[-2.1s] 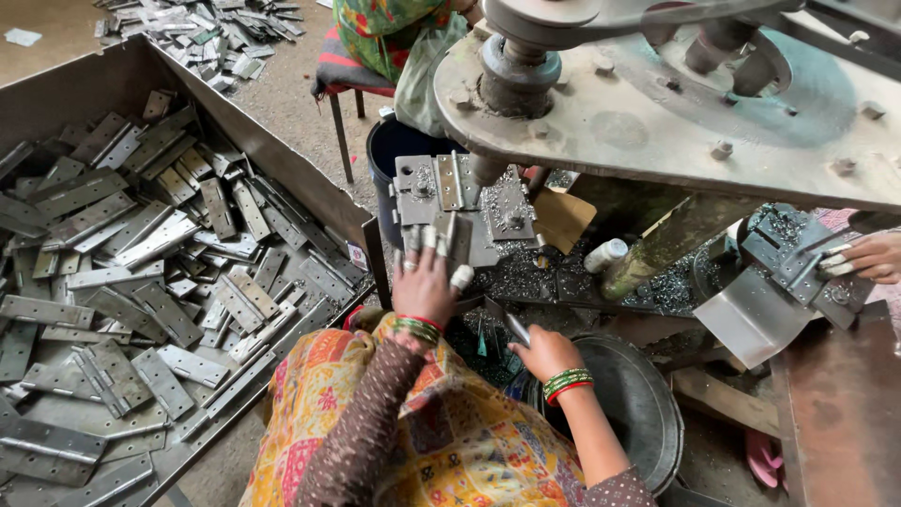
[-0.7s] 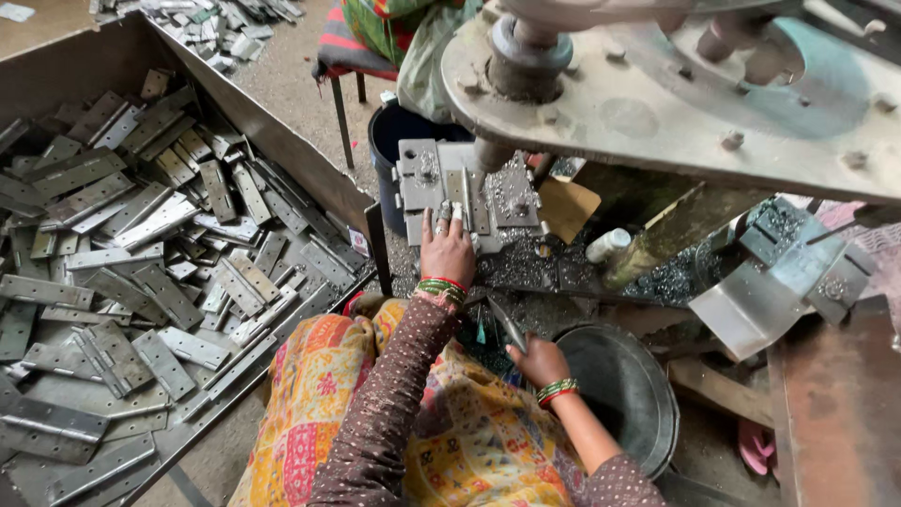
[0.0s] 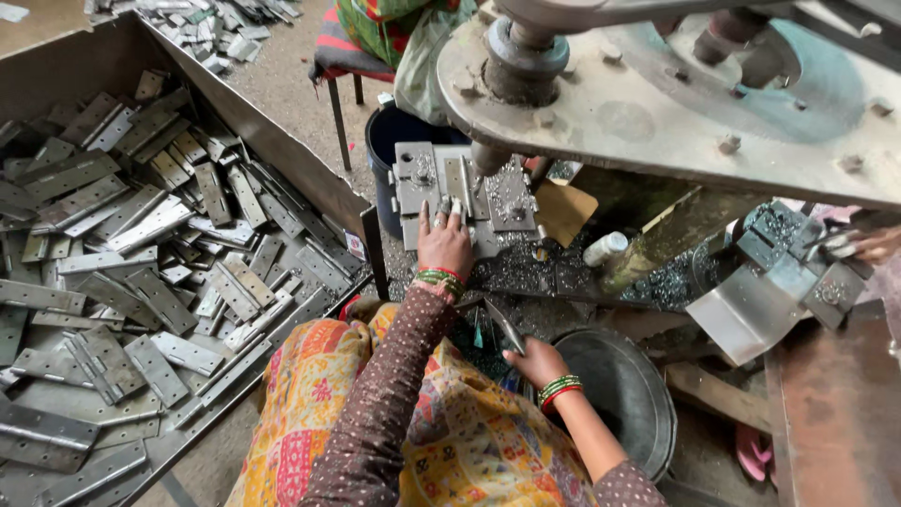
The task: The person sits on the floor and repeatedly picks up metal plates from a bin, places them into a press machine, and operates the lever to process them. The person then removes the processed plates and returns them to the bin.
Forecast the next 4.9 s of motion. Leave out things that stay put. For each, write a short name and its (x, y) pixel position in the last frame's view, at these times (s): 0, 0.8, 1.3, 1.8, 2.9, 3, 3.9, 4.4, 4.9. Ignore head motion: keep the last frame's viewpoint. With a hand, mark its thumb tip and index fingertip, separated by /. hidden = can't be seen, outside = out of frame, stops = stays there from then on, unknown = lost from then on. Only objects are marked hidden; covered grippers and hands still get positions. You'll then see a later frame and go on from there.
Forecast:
metal press lever handle: (511, 334) (514, 322) (515, 323) (514, 321) (509, 325) (505, 325) (513, 310) (514, 321) (514, 322)
steel hinge plate: (463, 189) (459, 195) (489, 258) (433, 213) (464, 214) (463, 218) (465, 195) (465, 185) (453, 171)
left hand: (464, 231)/(461, 228) (465, 246)/(457, 245) (481, 264)/(480, 256) (443, 240)/(434, 213) (460, 247)/(456, 238) (458, 246)/(454, 237) (462, 235)/(460, 228) (463, 230)/(459, 234) (457, 229)/(454, 223)
right hand: (504, 350)/(526, 351) (515, 328)/(534, 328) (528, 306)/(542, 301) (524, 312)/(539, 306) (503, 346)/(523, 338) (504, 348)/(524, 342) (508, 333)/(530, 329) (508, 339)/(530, 337) (512, 345)/(532, 346)

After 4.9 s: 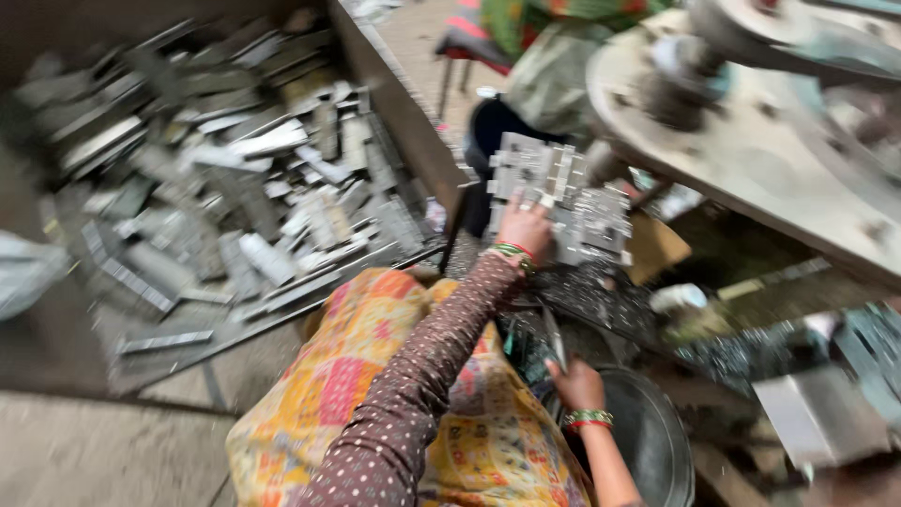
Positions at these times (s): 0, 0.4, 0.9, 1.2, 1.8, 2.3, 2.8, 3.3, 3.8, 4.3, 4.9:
metal press lever handle: (555, 342) (576, 339) (572, 341) (575, 340) (569, 346) (560, 339) (559, 335) (545, 345) (546, 347) (559, 333) (558, 338)
steel hinge plate: (324, 217) (324, 217) (311, 226) (323, 232) (439, 181) (515, 213) (549, 240) (553, 221) (551, 207) (560, 200) (558, 187)
left hand: (543, 234)/(541, 228) (368, 229)/(351, 217) (315, 246)/(289, 232) (323, 250)/(299, 241) (411, 205)/(407, 182) (502, 224)/(485, 202) (542, 279)/(536, 262) (542, 261)/(537, 247) (541, 239)/(540, 226) (546, 239)/(544, 235) (545, 226)/(540, 227)
right hand: (545, 363)/(563, 372) (566, 354)/(584, 367) (561, 353)/(579, 366) (563, 354)/(580, 367) (557, 359)/(578, 367) (547, 353)/(570, 361) (546, 349)/(571, 358) (537, 362)/(553, 369) (540, 357)/(557, 367) (545, 350)/(565, 360) (544, 354)/(567, 365)

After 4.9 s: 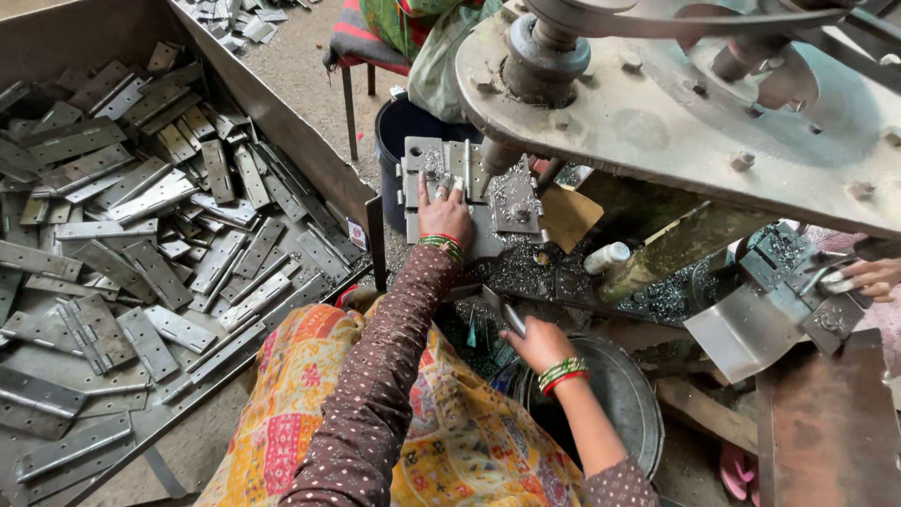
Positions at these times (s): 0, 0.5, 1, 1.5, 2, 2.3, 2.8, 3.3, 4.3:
metal press lever handle: (511, 317) (510, 314) (505, 333) (516, 317) (513, 321) (513, 321) (516, 318) (501, 336) (511, 309)
steel hinge plate: (466, 172) (468, 168) (467, 171) (491, 255) (433, 214) (434, 213) (473, 219) (469, 219) (472, 188)
left hand: (464, 214)/(460, 216) (460, 210)/(457, 211) (463, 212)/(460, 214) (489, 274)/(490, 259) (463, 236)/(466, 219) (448, 246)/(425, 226) (478, 242)/(466, 222) (475, 240)/(463, 225) (470, 229)/(465, 221)
right hand: (502, 337)/(528, 340) (500, 337)/(524, 338) (499, 344)/(519, 349) (527, 304)/(541, 302) (525, 307)/(538, 306) (524, 310)/(536, 310) (505, 326)/(526, 320) (498, 349)/(514, 351) (504, 336)/(529, 334)

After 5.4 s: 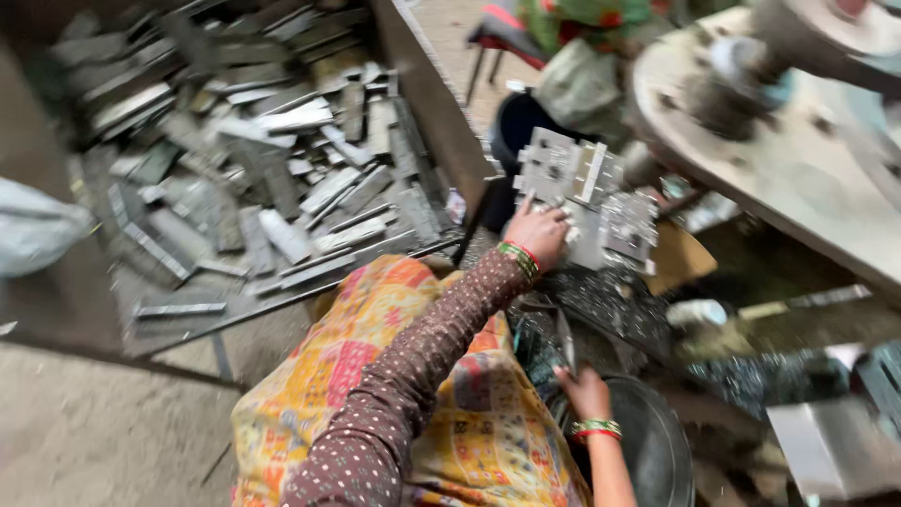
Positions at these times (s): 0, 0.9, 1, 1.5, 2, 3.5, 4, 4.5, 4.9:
metal press lever handle: (567, 342) (603, 352) (604, 354) (602, 355) (593, 349) (577, 342) (558, 358) (572, 347) (567, 351)
steel hinge plate: (365, 192) (365, 192) (364, 207) (367, 207) (357, 202) (579, 251) (582, 234) (583, 217) (583, 218)
left hand: (558, 234)/(559, 227) (362, 213)/(359, 212) (359, 212)/(357, 210) (368, 211)/(365, 212) (377, 195)/(372, 194) (572, 284)/(565, 255) (576, 266)/(568, 244) (573, 242)/(572, 227) (572, 248)/(568, 241)
right hand: (558, 367)/(576, 375) (589, 367)/(600, 379) (589, 368)/(601, 379) (588, 368)/(599, 379) (578, 361)/(590, 373) (562, 356)/(588, 367) (551, 371)/(565, 379) (558, 357)/(579, 371) (553, 362)/(571, 374)

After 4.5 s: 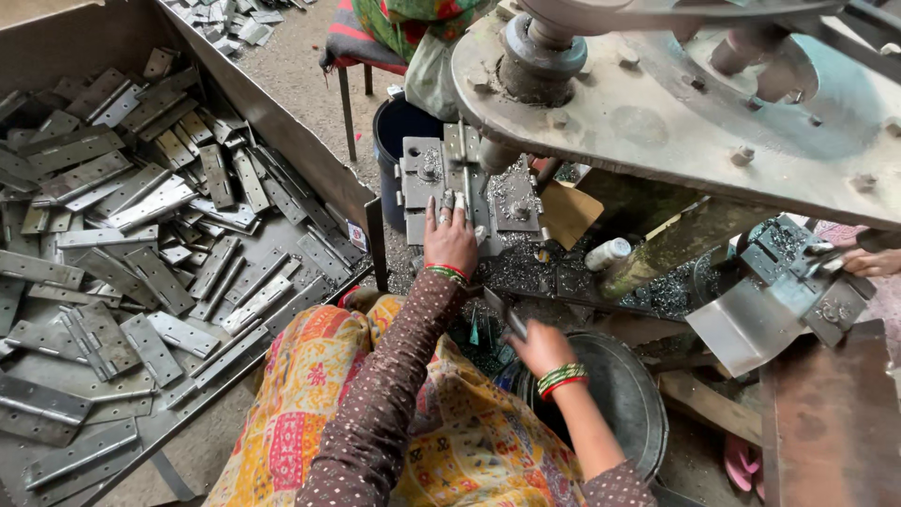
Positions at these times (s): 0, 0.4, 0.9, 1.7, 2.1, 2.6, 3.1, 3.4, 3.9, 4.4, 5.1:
metal press lever handle: (512, 321) (510, 327) (507, 329) (513, 315) (507, 338) (520, 320) (512, 320) stops
steel hinge plate: (466, 201) (465, 203) (467, 186) (469, 177) (468, 168) (483, 249) (461, 235) (453, 212) (438, 220) (472, 224) (470, 215)
left hand: (467, 228)/(462, 214) (468, 235)/(463, 229) (466, 225)/(463, 222) (466, 222)/(463, 225) (460, 215)/(460, 217) (484, 272)/(478, 259) (448, 237)/(445, 218) (461, 207)/(454, 192) (439, 248)/(418, 217) (484, 266)/(464, 240) (466, 253)/(461, 247)
right hand: (504, 338)/(528, 340) (502, 343)/(523, 345) (500, 346)/(525, 347) (506, 339)/(529, 339) (500, 359)/(519, 361) (527, 305)/(543, 300) (526, 307)/(543, 302) (525, 309)/(544, 301) (522, 309)/(541, 299) (520, 313)/(540, 303) (503, 341)/(525, 341)

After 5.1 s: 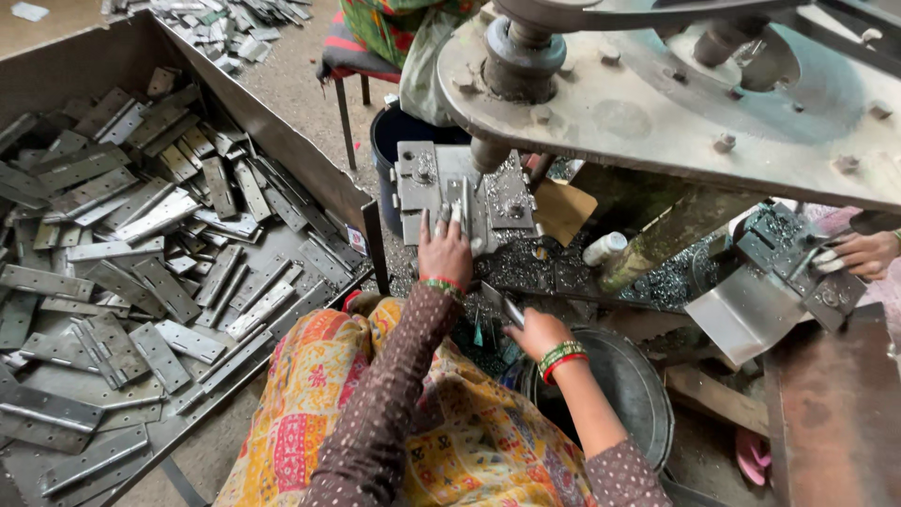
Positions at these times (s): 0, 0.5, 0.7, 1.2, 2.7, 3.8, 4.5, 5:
metal press lever handle: (511, 311) (505, 315) (509, 313) (507, 305) (500, 275) (520, 293) (513, 300) (509, 302)
steel hinge plate: (465, 208) (457, 192) (461, 187) (458, 178) (452, 158) stops
steel hinge plate: (160, 358) (160, 358) (160, 358) (160, 358) (160, 358) (168, 374) (272, 286) (446, 227)
left hand: (462, 246)/(458, 241) (457, 225)/(455, 216) (461, 224)/(457, 222) (459, 220)/(455, 221) (419, 309)/(406, 287) (181, 388)/(171, 388) (293, 281)/(262, 273) (470, 260)/(448, 242)
right hand: (505, 333)/(526, 331) (502, 331)/(522, 333) (500, 332)/(525, 332) (499, 329)/(523, 326) (508, 299)/(531, 290) (522, 312)/(547, 306) (515, 318)/(538, 315) (508, 327)/(532, 316)

